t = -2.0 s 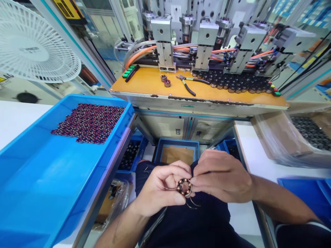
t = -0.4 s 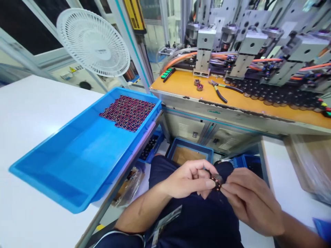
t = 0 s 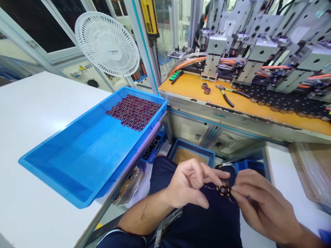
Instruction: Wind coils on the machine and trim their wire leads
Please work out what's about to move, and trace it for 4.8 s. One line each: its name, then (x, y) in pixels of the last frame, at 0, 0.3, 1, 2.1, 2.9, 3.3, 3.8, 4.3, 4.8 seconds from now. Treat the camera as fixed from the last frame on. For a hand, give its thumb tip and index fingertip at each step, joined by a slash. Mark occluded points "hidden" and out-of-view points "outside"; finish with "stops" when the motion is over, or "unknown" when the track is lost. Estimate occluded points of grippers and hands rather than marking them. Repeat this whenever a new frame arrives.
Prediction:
copper-wound stator ring: (224, 190) (222, 195) (224, 198) (227, 176) (221, 171) (231, 169) (224, 166) (225, 169) (227, 171)
left hand: (210, 208)/(203, 183) (224, 198)/(226, 198) (215, 183)/(226, 192) (223, 187)/(218, 178) (218, 182)/(218, 170) (199, 150)/(203, 147) (222, 174)/(228, 161) (223, 176)/(230, 168) (218, 176)/(228, 172)
right hand: (237, 188)/(234, 193) (236, 197)/(234, 200) (240, 200)/(236, 202) (248, 183)/(243, 187) (228, 180)/(231, 190) (228, 175)/(232, 167) (227, 175)/(231, 170) (236, 171)/(236, 178) (243, 178)/(237, 179)

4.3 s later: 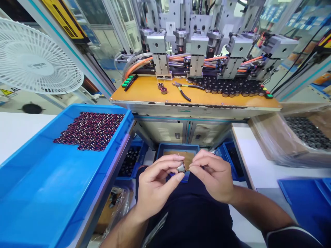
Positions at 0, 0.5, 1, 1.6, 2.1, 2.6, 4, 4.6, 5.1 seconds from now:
copper-wound stator ring: (181, 167) (184, 168) (171, 167) (148, 169) (157, 161) (164, 162) (171, 165) (171, 168) (168, 166)
green and black cutting pliers: (184, 90) (184, 90) (184, 90) (183, 93) (199, 174) (188, 181) (197, 181) (191, 181) (192, 168)
left hand: (182, 174)/(183, 165) (180, 175)/(185, 169) (170, 175)/(173, 171) (148, 178)/(148, 172) (156, 169)/(157, 164) (163, 170)/(165, 165) (168, 174)/(154, 167) (168, 176)/(156, 170) (167, 176)/(156, 167)
right hand: (192, 165)/(193, 172) (198, 170)/(191, 174) (180, 135)/(182, 140) (180, 100)/(187, 94) (201, 185)/(191, 162) (199, 205)/(182, 173) (209, 200)/(190, 172) (205, 201)/(183, 172) (198, 184)/(183, 165)

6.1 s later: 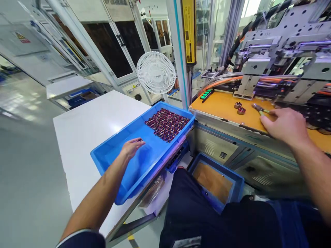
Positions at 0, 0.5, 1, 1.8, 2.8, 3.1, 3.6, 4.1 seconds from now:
copper-wound stator ring: (140, 141) (151, 130) (152, 129) (159, 133) stops
red-wound stator ring: (242, 111) (242, 111) (242, 111) (233, 110) (251, 209) (253, 209) (239, 187) (259, 216)
green and black cutting pliers: (265, 112) (264, 112) (266, 113) (268, 113) (278, 118) stops
left hand: (143, 136)/(144, 137) (154, 128)/(152, 128) (157, 126)/(152, 123) (243, 113)/(235, 98) (251, 219)/(259, 186) (266, 230)/(258, 184) (252, 202)/(238, 166) (260, 226)/(271, 200)
right hand: (262, 117)/(271, 115) (263, 117)/(269, 114) (264, 117)/(268, 116) (263, 116)/(269, 114) (278, 232)/(288, 237) (281, 237)/(294, 247) outside (269, 224)/(275, 233)

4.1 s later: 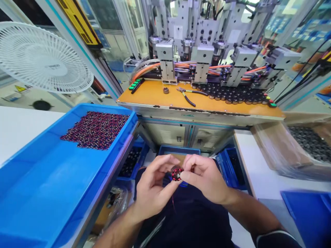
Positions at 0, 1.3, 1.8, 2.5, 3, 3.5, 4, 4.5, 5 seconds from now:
red-wound stator ring: (177, 174) (179, 175) (182, 184) (183, 187) (178, 194) (178, 196) (176, 197) (176, 191) (181, 180)
left hand: (179, 180)/(170, 157) (179, 183)/(180, 165) (183, 192)/(186, 177) (184, 199)/(185, 182) (177, 208)/(180, 188) (180, 216)/(182, 187) (173, 216)/(181, 189) (175, 207)/(181, 184) (181, 190)/(184, 172)
right hand: (178, 175)/(185, 178) (188, 166)/(194, 174) (189, 174)/(189, 168) (189, 180)/(194, 185) (187, 187)/(191, 199) (186, 195)/(191, 204) (189, 194)/(184, 187) (186, 192)/(186, 192) (189, 180)/(188, 183)

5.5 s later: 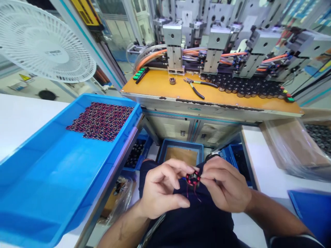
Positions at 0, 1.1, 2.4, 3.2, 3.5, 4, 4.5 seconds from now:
red-wound stator ring: (193, 178) (187, 183) (193, 170) (194, 169) (193, 173) (191, 168) (203, 163)
left hand: (189, 208)/(178, 191) (186, 202)/(181, 187) (194, 181)/(194, 172) (195, 183)/(194, 170) (195, 181)/(185, 171) (192, 179)/(186, 169) (195, 183)/(186, 154)
right hand: (206, 177)/(203, 183) (200, 186)/(197, 190) (209, 174)/(206, 178) (212, 169)/(211, 176) (209, 166)/(208, 174) (195, 175)/(201, 183) (205, 164)/(207, 161)

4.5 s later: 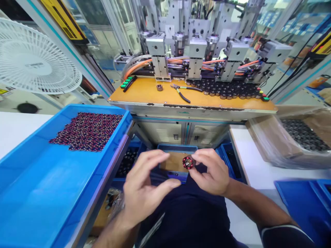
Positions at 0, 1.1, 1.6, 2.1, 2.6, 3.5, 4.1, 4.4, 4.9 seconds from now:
red-wound stator ring: (188, 163) (184, 172) (169, 165) (150, 166) (155, 163) (161, 163) (162, 164) (162, 167) (164, 167)
green and black cutting pliers: (182, 92) (182, 92) (182, 92) (180, 91) (194, 112) (191, 180) (190, 175) (194, 179) (195, 184)
left hand: (181, 182)/(170, 156) (186, 181)/(184, 170) (170, 173)/(174, 168) (151, 174)/(150, 169) (156, 171)/(157, 167) (162, 171)/(164, 166) (163, 172)/(165, 168) (163, 175)/(158, 172) (164, 177)/(146, 171)
right hand: (191, 164)/(191, 160) (191, 165)/(193, 174) (188, 139)/(191, 149) (173, 97)/(181, 90) (198, 121)/(192, 110) (194, 193)/(179, 170) (192, 188)/(178, 171) (201, 194)/(186, 169) (206, 204)/(186, 174)

